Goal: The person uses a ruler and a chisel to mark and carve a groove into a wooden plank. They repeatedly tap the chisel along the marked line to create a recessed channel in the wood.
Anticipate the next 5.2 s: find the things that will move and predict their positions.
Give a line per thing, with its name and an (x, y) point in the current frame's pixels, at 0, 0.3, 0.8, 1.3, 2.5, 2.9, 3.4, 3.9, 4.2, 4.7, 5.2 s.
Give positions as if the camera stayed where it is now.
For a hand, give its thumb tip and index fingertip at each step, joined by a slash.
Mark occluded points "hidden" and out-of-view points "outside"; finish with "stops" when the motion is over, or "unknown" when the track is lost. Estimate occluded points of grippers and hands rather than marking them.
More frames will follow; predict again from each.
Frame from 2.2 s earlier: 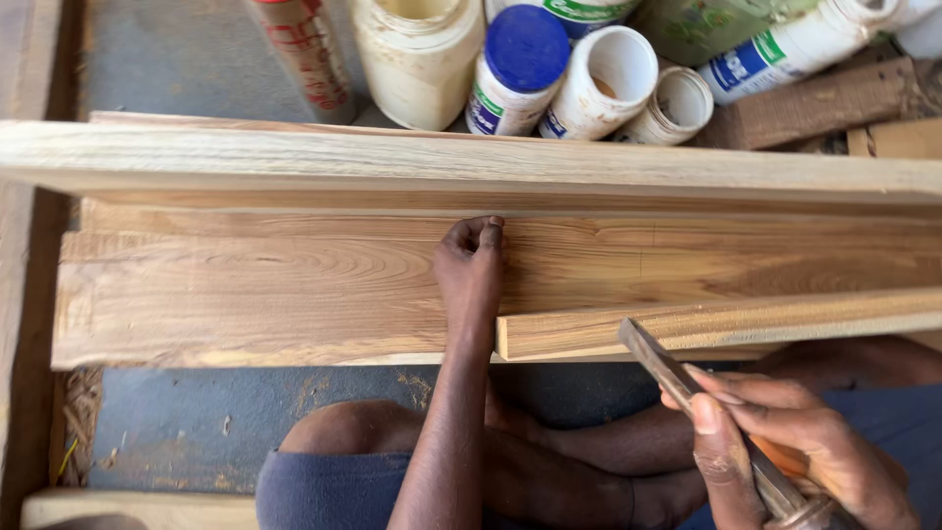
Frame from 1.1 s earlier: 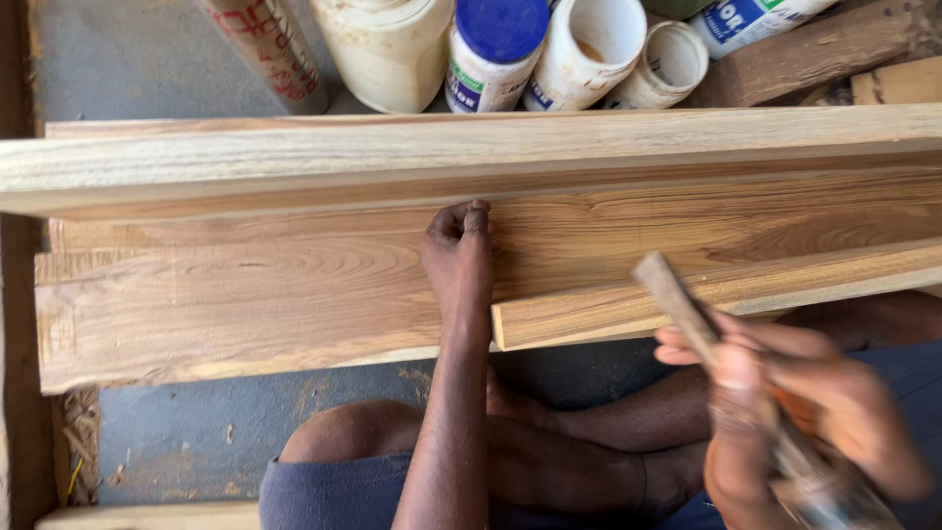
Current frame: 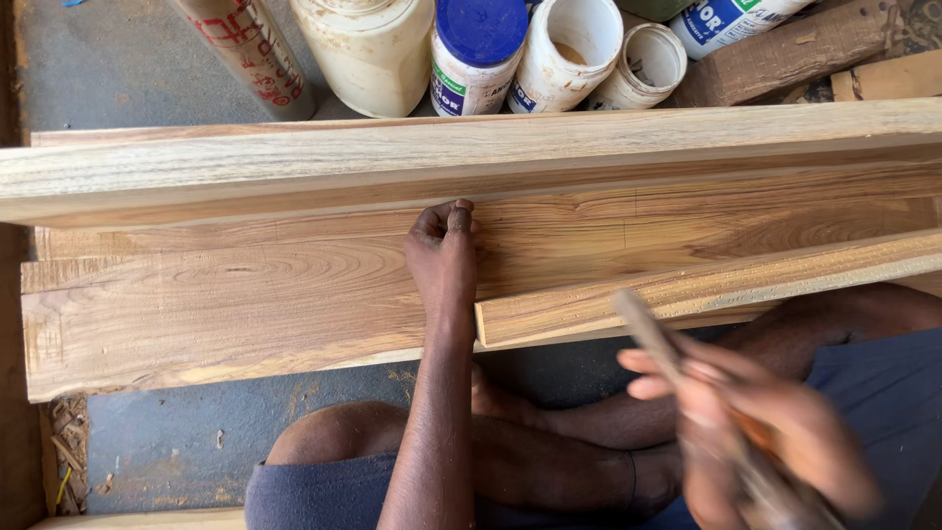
wooden-handled chisel: (780, 493) (765, 495) outside outside outside outside outside (466, 504) (482, 487) (494, 464) outside
left hand: (464, 203)/(474, 218) (466, 206)/(473, 220) (426, 198)/(424, 190) (730, 498)/(694, 476) (587, 350)/(578, 344) (589, 356)/(578, 362) (558, 369)/(544, 357) (559, 320)/(552, 310) (558, 308)/(550, 302) (575, 294)/(566, 281) (581, 320)/(568, 305)
right hand: (719, 382)/(664, 361) (667, 413)/(655, 367) (837, 383)/(852, 357) outside (609, 279)/(648, 282) (609, 278)/(654, 278) (607, 276)/(654, 278) (610, 276)/(653, 279) (609, 275)/(654, 277) (607, 269)/(654, 274) (608, 265)/(653, 272)

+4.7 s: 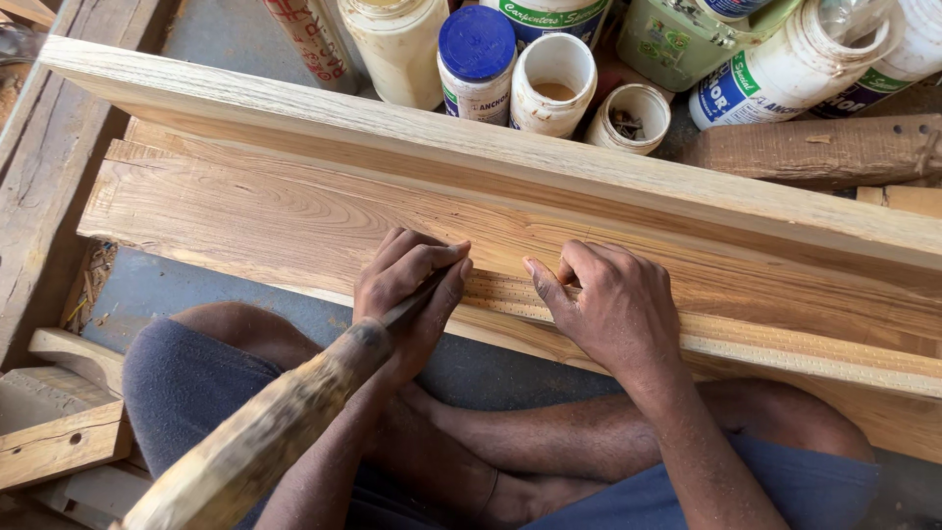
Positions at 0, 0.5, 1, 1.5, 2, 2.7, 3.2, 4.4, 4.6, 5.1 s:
wooden-handled chisel: (353, 358) (311, 392) (343, 378) (324, 403) (317, 409) (332, 409) (342, 394) (342, 401) (319, 426) (338, 420)
left hand: (471, 263)/(465, 250) (450, 271)/(444, 257) (466, 279)/(463, 261) (451, 283)/(445, 269) (450, 286)/(444, 275) (461, 288)/(456, 272) (474, 287)/(466, 279) (470, 304)/(464, 287) (460, 308)/(454, 291) (477, 306)/(473, 289)

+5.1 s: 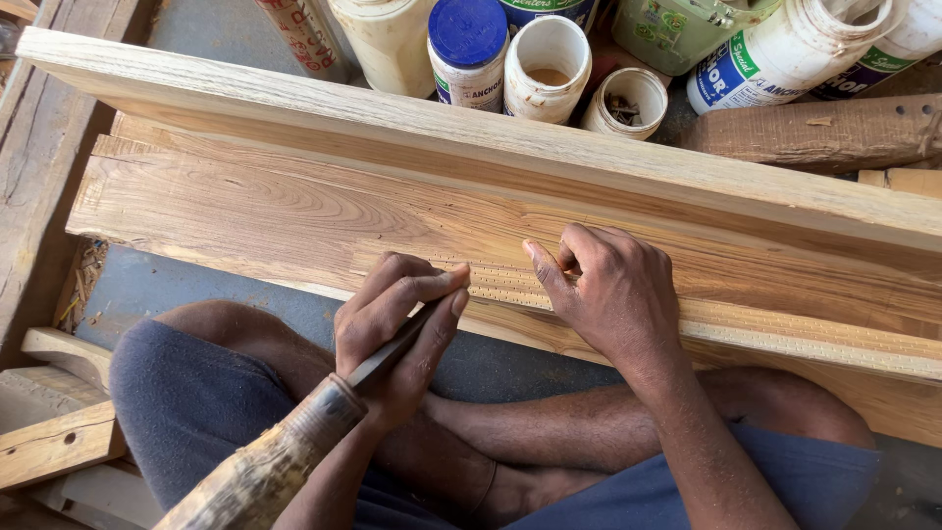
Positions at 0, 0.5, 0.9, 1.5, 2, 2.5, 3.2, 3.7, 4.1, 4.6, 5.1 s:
wooden-handled chisel: (324, 417) (341, 371) (305, 341) (287, 399) (307, 371) (307, 369) (287, 376) (275, 403) (272, 414) (305, 403) (311, 383)
left hand: (465, 298)/(462, 281) (474, 275)/(466, 263) (451, 268)/(453, 246) (425, 268)/(420, 250) (436, 263)/(433, 253) (437, 265)/(436, 248) (421, 274)/(419, 260) (412, 270)/(407, 258) (413, 280)/(411, 265) (437, 283)/(435, 269) (442, 289)/(441, 276)

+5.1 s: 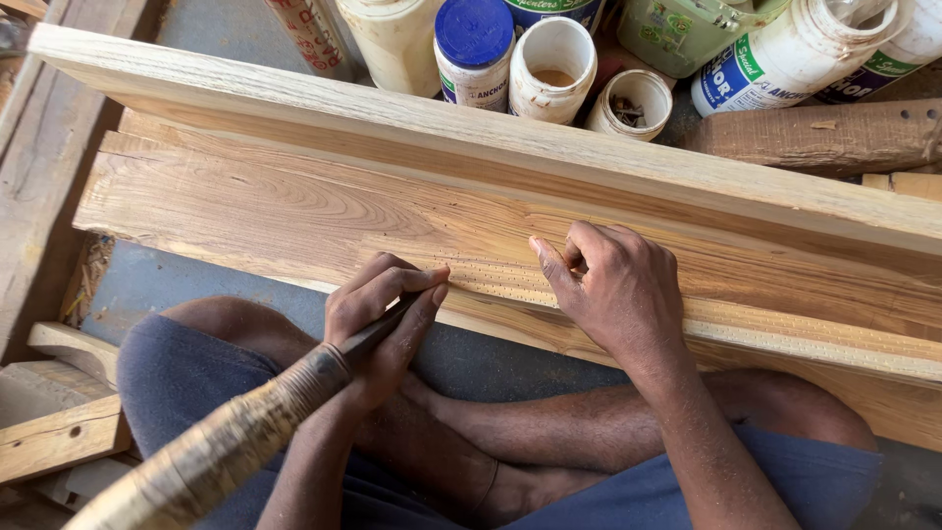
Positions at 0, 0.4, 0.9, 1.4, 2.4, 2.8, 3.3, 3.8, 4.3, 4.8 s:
wooden-handled chisel: (312, 381) (310, 386) (311, 380) (295, 396) (333, 373) (321, 361) (389, 521) (551, 526) outside (270, 413)
left hand: (444, 290)/(444, 277) (442, 287)/(441, 273) (442, 284)/(439, 271) (435, 270)/(431, 256) (463, 274)/(460, 261) (456, 262)/(455, 250) (478, 425)/(475, 408) (566, 520)/(551, 503) (514, 509)/(507, 486) (355, 286)/(364, 278)
right hand: (534, 251)/(576, 275) (533, 252)/(576, 273) (534, 253)/(575, 276) (534, 251)/(577, 272) (536, 250)/(577, 272) (537, 249)/(578, 271) (537, 253)/(582, 272) (545, 259)/(589, 283) (551, 260)/(589, 281) (547, 253)/(579, 276)

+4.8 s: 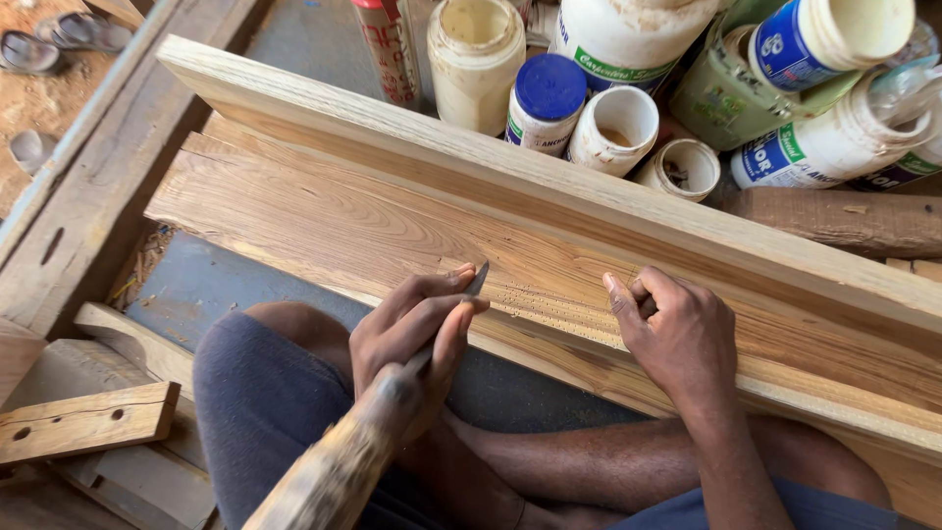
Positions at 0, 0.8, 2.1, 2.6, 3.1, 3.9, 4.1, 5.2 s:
wooden-handled chisel: (387, 402) (404, 391) (406, 386) (401, 349) (415, 349) (408, 364) (395, 366) (397, 389)
left hand: (474, 296)/(474, 290) (481, 299)/(494, 293) (474, 279)/(489, 278) (477, 274)/(495, 280) (488, 266)/(504, 267) (481, 275)/(497, 276) (467, 275)/(486, 279) (473, 286)/(489, 284)

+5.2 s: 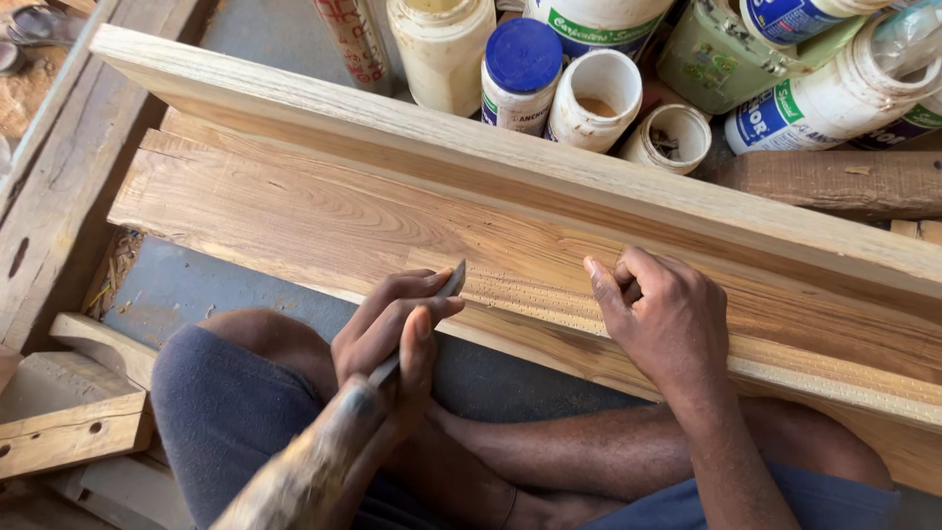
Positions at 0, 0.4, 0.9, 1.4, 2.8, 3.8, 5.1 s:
wooden-handled chisel: (350, 415) (352, 400) (326, 382) (319, 415) (337, 352) (306, 410) (306, 392)
left hand: (429, 298)/(451, 292) (419, 305)/(447, 299) (409, 293)/(436, 300) (401, 303)/(435, 298) (415, 267)/(440, 274) (390, 283)/(422, 277) (388, 294)/(418, 296)

